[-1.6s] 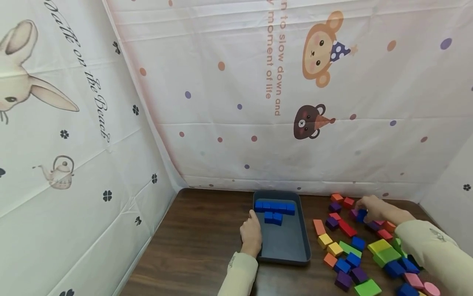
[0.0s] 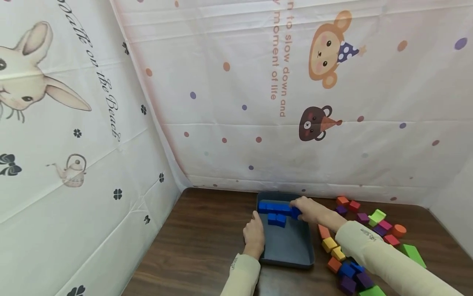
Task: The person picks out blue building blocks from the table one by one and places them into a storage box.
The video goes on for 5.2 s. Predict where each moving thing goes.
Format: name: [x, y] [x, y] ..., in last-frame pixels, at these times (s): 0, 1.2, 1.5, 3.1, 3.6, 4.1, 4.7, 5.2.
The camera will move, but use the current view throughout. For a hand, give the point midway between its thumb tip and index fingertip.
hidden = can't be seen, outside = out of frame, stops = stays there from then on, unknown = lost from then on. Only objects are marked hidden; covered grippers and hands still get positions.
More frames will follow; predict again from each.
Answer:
blue cube block: [296, 212] [286, 221] stops
blue cube block: [362, 248] [362, 248] [362, 248] [362, 248] hidden hidden [351, 221] [337, 214]
right hand: [296, 216] [287, 223] [287, 224] unknown

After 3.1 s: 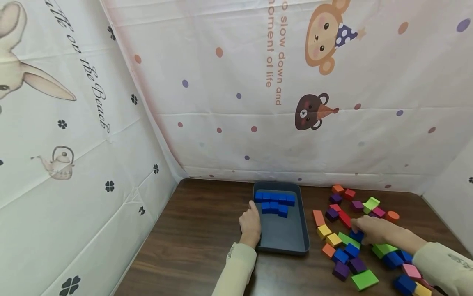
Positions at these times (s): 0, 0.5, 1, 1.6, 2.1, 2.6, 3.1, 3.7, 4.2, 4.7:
blue cube block: [356, 235] hidden hidden [346, 211] [332, 205] [323, 200] [305, 197] [293, 199] [292, 207] [290, 211]

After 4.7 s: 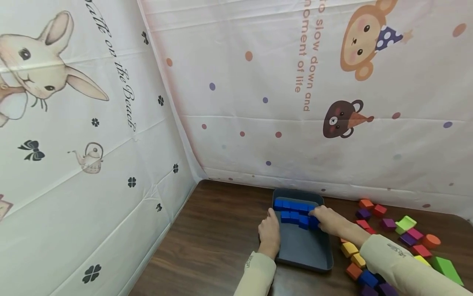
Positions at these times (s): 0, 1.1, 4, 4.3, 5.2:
blue cube block: [368, 280] [368, 280] [371, 263] [369, 255] [350, 241]
right hand: [317, 223] [313, 224] [370, 268] [370, 261] [352, 248]

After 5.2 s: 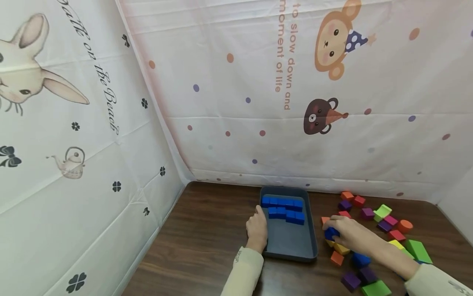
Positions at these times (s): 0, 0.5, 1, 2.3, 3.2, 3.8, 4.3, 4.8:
blue cube block: [331, 234] [317, 232] [302, 225] [285, 226] stops
right hand: [332, 240] [317, 238] [300, 230] [285, 228] [332, 238] [365, 261] [357, 261] [360, 262]

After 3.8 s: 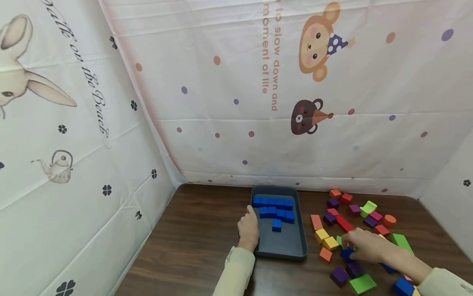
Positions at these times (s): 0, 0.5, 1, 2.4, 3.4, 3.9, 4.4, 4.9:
blue cube block: [348, 254] [347, 253] [346, 253] [304, 217] [285, 221] [283, 225] stops
right hand: [351, 256] [345, 257] [348, 258] [305, 221] [285, 225] [282, 231] [285, 228] [319, 234]

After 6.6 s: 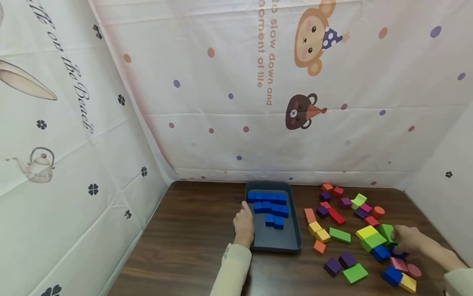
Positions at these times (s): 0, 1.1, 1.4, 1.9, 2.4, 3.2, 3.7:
blue cube block: hidden [344, 211] [326, 208] [302, 211] [292, 217] [285, 220] [285, 220]

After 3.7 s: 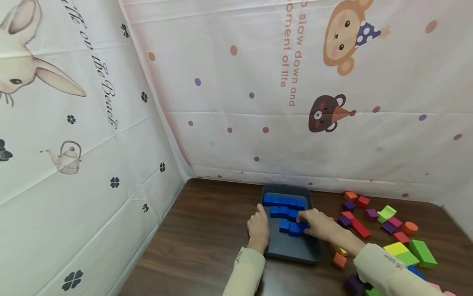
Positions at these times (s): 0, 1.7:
right hand: [304, 231] [421, 281]

